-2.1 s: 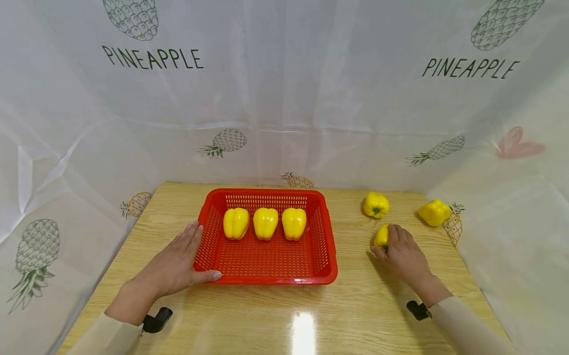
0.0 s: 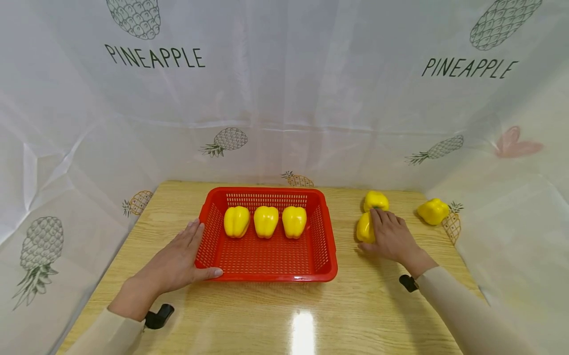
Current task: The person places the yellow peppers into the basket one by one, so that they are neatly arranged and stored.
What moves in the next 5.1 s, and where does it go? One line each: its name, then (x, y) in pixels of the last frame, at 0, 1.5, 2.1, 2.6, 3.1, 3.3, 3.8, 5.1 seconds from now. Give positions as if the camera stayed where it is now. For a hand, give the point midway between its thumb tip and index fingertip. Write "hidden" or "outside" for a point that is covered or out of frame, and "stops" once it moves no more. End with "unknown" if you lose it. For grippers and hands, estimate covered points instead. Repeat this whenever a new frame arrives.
yellow bell pepper: (367, 228) (368, 221) (364, 212) (359, 204) (339, 192) (316, 191) (253, 219) (227, 249)
right hand: (371, 229) (375, 226) (370, 216) (366, 208) (345, 194) (320, 195) (254, 225) (225, 253)

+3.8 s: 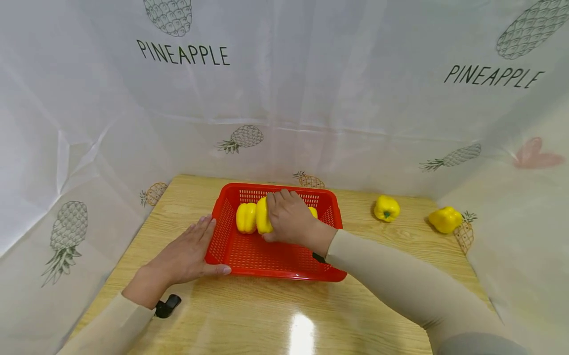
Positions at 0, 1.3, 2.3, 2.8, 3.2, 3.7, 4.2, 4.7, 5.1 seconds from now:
yellow bell pepper: (268, 216) (240, 244) stops
right hand: (268, 221) (237, 248) (241, 247) (238, 246) (239, 242) (274, 206) (348, 184) (386, 202) (388, 209)

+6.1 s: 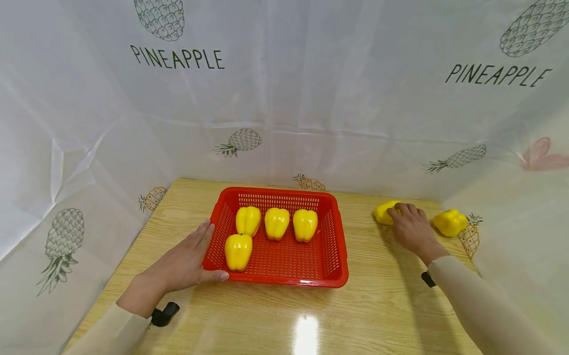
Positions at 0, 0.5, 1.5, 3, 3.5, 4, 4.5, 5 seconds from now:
yellow bell pepper: (389, 212) (388, 210) (384, 211) (380, 206) (372, 202) (339, 195) (294, 227) (285, 242)
right hand: (397, 220) (393, 214) (389, 215) (385, 208) (377, 202) (341, 199) (295, 230) (286, 248)

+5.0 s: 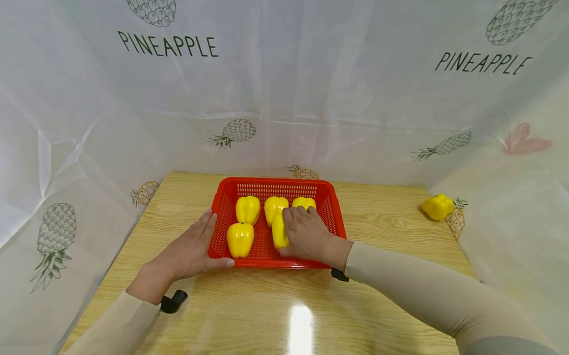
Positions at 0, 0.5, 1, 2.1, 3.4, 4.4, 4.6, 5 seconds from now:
yellow bell pepper: (283, 231) (278, 236) (273, 238) (273, 240) (277, 243) stops
right hand: (284, 237) (278, 243) (272, 246) (269, 243) (351, 205) (443, 208) (442, 211) (433, 220)

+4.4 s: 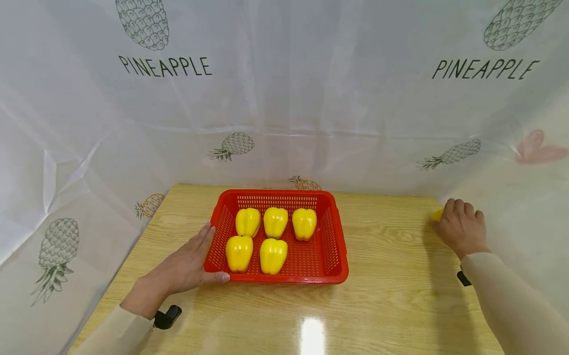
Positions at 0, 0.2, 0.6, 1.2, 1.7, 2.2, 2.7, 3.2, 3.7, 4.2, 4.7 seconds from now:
yellow bell pepper: (444, 216) (442, 217) (436, 220) (433, 228) (434, 228) (433, 229) (434, 229) (427, 226) (415, 222) (401, 216) (378, 209)
right hand: (450, 219) (449, 223) (440, 232) (438, 227) (445, 231) (442, 233) (445, 238) (436, 233) (424, 230) (412, 224) (387, 210)

